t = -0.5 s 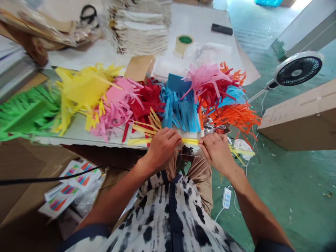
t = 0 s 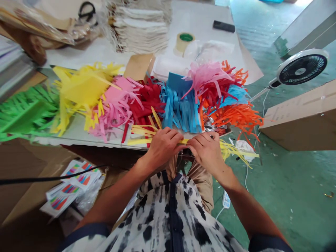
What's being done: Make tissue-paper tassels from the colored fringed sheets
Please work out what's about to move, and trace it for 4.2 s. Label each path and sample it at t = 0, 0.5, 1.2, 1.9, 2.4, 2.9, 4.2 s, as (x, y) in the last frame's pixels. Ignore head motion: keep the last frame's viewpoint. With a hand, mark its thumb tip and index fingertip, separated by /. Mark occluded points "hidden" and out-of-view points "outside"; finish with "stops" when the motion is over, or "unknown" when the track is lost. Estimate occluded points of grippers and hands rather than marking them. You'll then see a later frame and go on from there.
yellow fringed tissue-paper sheet: (185, 141) (190, 142) (189, 142) (191, 141) (191, 140) (188, 142) (192, 148)
left hand: (185, 144)/(181, 140) (179, 141)/(177, 142) (178, 139)/(172, 140) (174, 142)/(178, 142) (188, 141)/(185, 141) (180, 141)/(176, 141) (181, 150)/(186, 148)
right hand: (189, 144)/(188, 144) (202, 143)/(203, 144) (203, 141)/(206, 143) (208, 149)/(204, 143) (194, 142)/(194, 140) (199, 145)/(198, 147) (199, 148)/(196, 142)

